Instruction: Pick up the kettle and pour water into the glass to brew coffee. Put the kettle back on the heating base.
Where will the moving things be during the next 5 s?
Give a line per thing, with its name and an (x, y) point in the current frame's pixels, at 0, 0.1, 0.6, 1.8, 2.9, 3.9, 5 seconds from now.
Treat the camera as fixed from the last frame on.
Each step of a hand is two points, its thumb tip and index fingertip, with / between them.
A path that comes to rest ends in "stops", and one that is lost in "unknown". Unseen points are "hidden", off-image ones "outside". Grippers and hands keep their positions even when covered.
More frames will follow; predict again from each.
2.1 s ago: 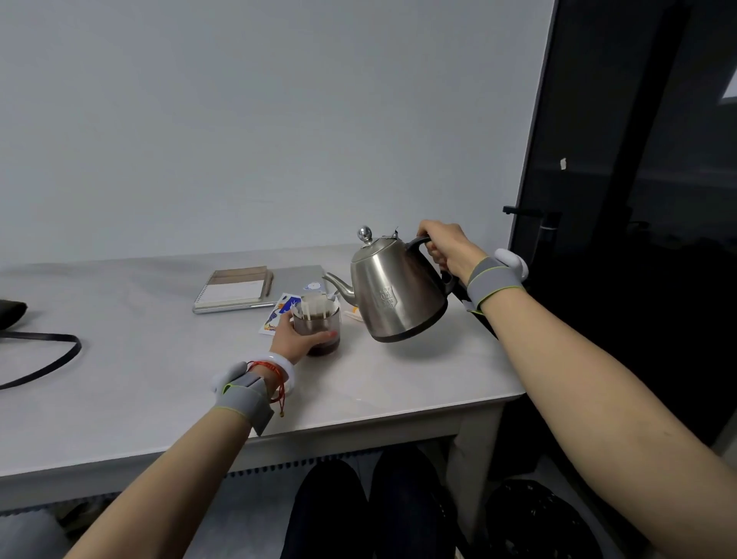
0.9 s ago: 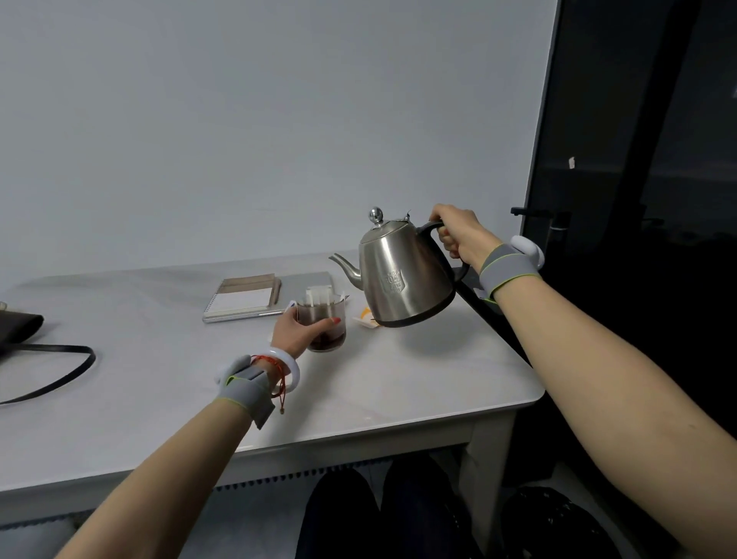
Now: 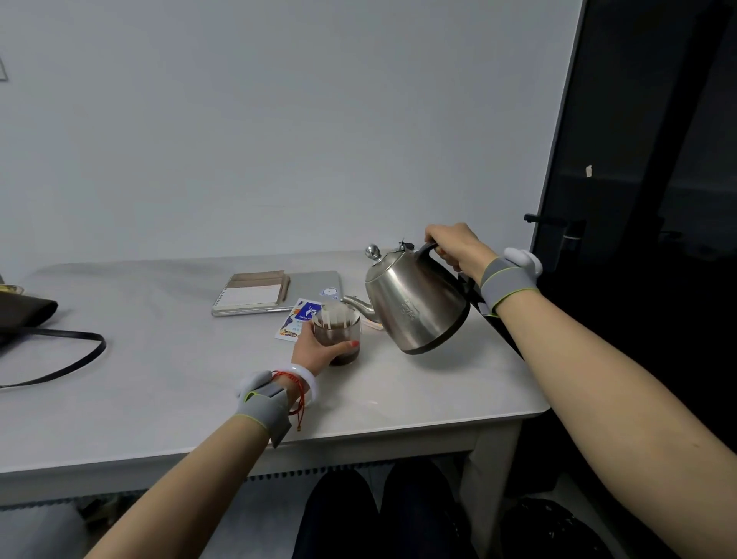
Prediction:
stainless steel kettle: (416, 300) (417, 299) (415, 294) (414, 294) (414, 300) (432, 285) (537, 255)
left hand: (360, 345)/(326, 325) (359, 346)/(327, 326) (342, 354)/(327, 330) (333, 365)/(327, 332) (360, 339)/(325, 319) (379, 287)/(380, 267) (464, 274)/(464, 271)
right hand: (429, 240)/(437, 244) (428, 239)/(437, 244) (422, 231)/(428, 237) (436, 239)/(447, 241) (447, 255)/(459, 260) (476, 257)/(475, 264) (584, 241)/(572, 254)

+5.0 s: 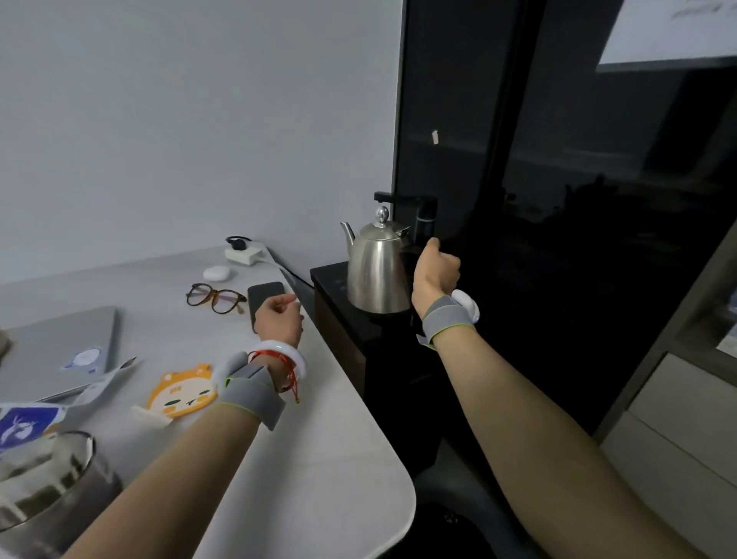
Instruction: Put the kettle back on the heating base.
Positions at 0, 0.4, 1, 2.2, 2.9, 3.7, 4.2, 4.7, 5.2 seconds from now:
stainless steel kettle: (381, 269) (394, 270) (394, 277) (399, 274) (401, 275) (397, 271) (406, 276) (403, 270) (401, 270)
left hand: (292, 305)/(293, 297) (306, 306)/(310, 298) (312, 305)/(317, 299) (311, 309)/(318, 303) (360, 331)/(359, 321) (367, 349)/(365, 330) stops
right hand: (435, 244)/(422, 266) (444, 253)/(430, 271) (437, 264)/(425, 280) (444, 261)/(430, 276) (447, 263)/(433, 278) (438, 259)/(426, 275) (453, 265)/(441, 280) (449, 259)/(438, 274) (448, 258)/(436, 272)

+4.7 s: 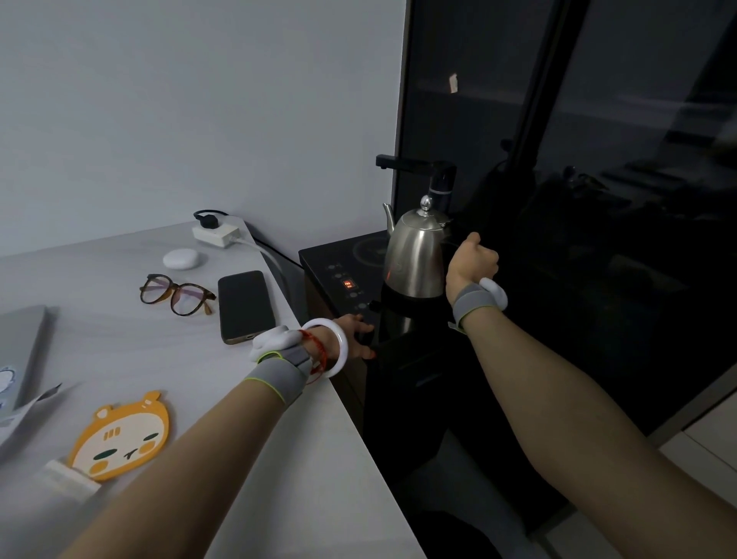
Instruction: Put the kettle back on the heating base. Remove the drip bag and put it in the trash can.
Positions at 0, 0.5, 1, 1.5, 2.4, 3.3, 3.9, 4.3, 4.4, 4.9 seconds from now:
stainless steel kettle: (417, 254) (414, 253) (434, 258) (430, 255) (387, 228) (381, 238) (374, 253) stops
left hand: (372, 351)/(370, 322) (371, 353)/(369, 322) (371, 353)/(370, 322) (372, 353)/(370, 323) (368, 350)/(367, 323) (367, 338)/(370, 322) (316, 405)/(322, 386) outside/(88, 544) outside outside
right hand: (475, 240)/(461, 259) (473, 238)/(459, 257) (496, 246)/(482, 266) (490, 241)/(475, 260) (441, 212)/(423, 233) (428, 225)/(409, 239) (296, 265)/(291, 281) (80, 401)/(58, 425) outside outside

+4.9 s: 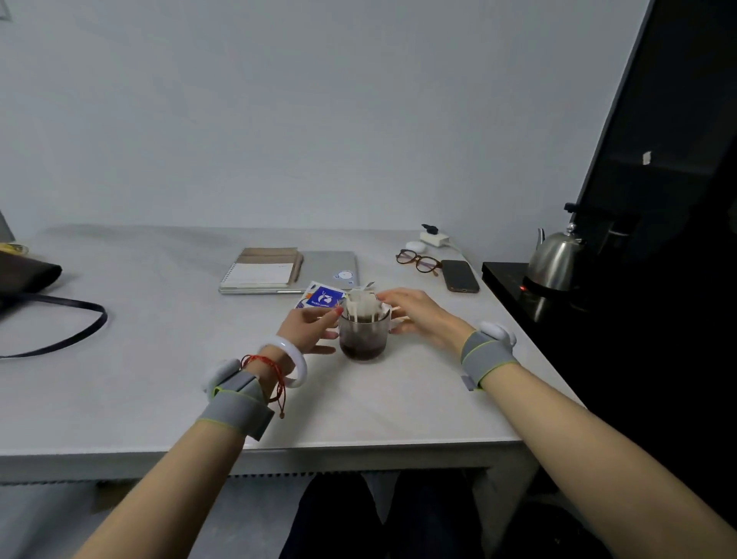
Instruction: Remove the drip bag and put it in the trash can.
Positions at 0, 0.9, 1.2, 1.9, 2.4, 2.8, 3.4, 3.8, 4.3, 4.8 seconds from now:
left hand: (340, 309)/(341, 315) (341, 298)/(344, 311) (339, 296)/(346, 309) (347, 311)/(352, 316) (344, 320)/(344, 321) (339, 317)/(341, 317) (338, 308)/(343, 309) (341, 302)/(344, 303) (342, 304)/(347, 304) (351, 283)/(356, 284)
right hand: (381, 298)/(373, 299) (367, 335)/(371, 298) (365, 335)/(371, 298) (377, 338)/(374, 296) (398, 323)/(393, 316) (392, 308)/(399, 316) (404, 309)/(399, 302) (403, 290)/(402, 281) (406, 297)/(406, 290) (396, 285)/(392, 276)

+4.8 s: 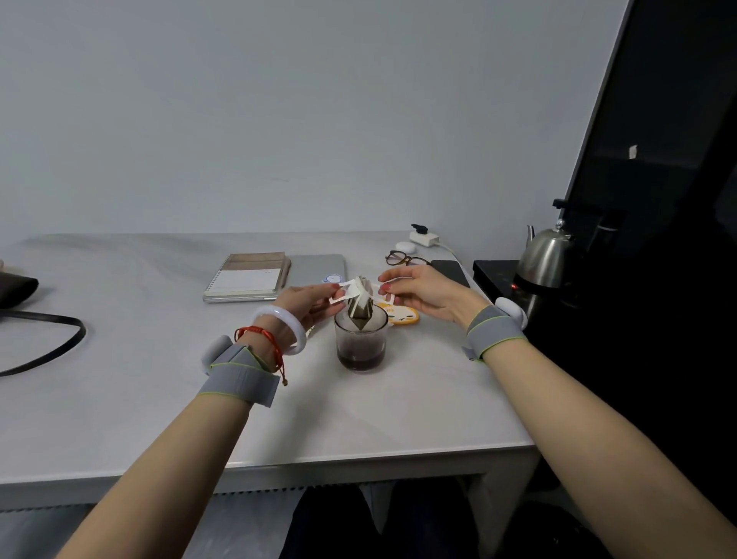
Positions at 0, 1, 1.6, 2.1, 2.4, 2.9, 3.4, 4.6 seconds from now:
white drip coffee bag: (360, 303) (364, 305) (364, 305) (362, 306) (363, 306) (367, 311) (367, 309) (371, 293)
blue coffee packet: (308, 307) (308, 307) (308, 307) (308, 307) (308, 307) (308, 314) (309, 264) (350, 266)
left hand: (338, 291)/(343, 292) (350, 289)/(350, 291) (352, 291)/(354, 292) (337, 296)/(339, 298) (307, 309)/(295, 305) (311, 325)/(286, 317) (319, 279)/(307, 278) (364, 278)/(353, 270)
right hand: (385, 290)/(380, 282) (357, 284)/(367, 279) (365, 287)/(371, 287) (364, 290)/(367, 290) (363, 291)/(367, 292) (367, 300)/(371, 298) (363, 293)/(365, 292) (363, 270)/(363, 269)

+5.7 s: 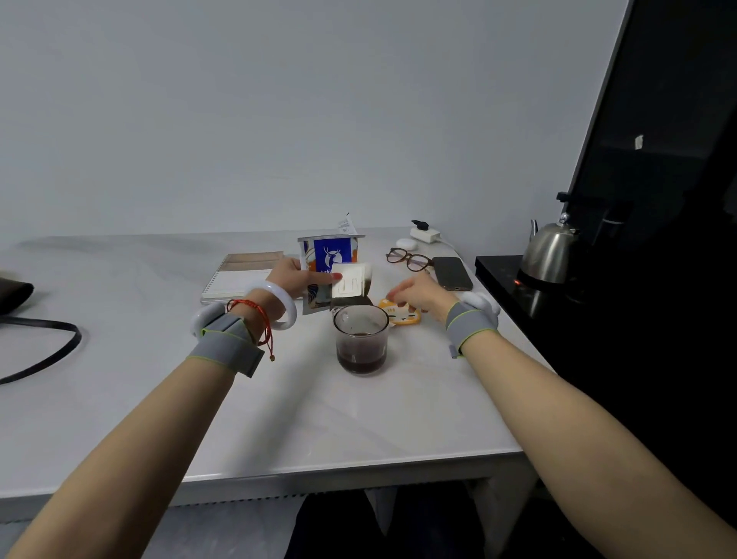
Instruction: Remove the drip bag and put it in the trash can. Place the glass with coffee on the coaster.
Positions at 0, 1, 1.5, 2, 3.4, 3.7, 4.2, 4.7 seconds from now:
white drip coffee bag: (350, 282) (359, 289) (355, 271) (434, 262) (603, 537) hidden hidden hidden
blue coffee packet: (329, 263) (346, 262) (337, 253) (430, 244) (623, 512) outside stops
torn white paper strip: hidden (386, 309) (390, 269) hidden hidden hidden hidden hidden
left hand: (337, 274)/(323, 269) (349, 270)/(334, 263) (344, 260)/(324, 260) (428, 255)/(407, 254) (617, 399)/(600, 400) (617, 391)/(606, 393) (618, 382)/(618, 389) (591, 355)/(597, 364)
right hand: (395, 301)/(390, 301) (385, 313)/(388, 314) (386, 280)/(386, 269) (443, 255)/(438, 260) (602, 528)/(606, 539) (600, 524)/(600, 535) (601, 532)/(599, 536) (599, 400)/(589, 408)

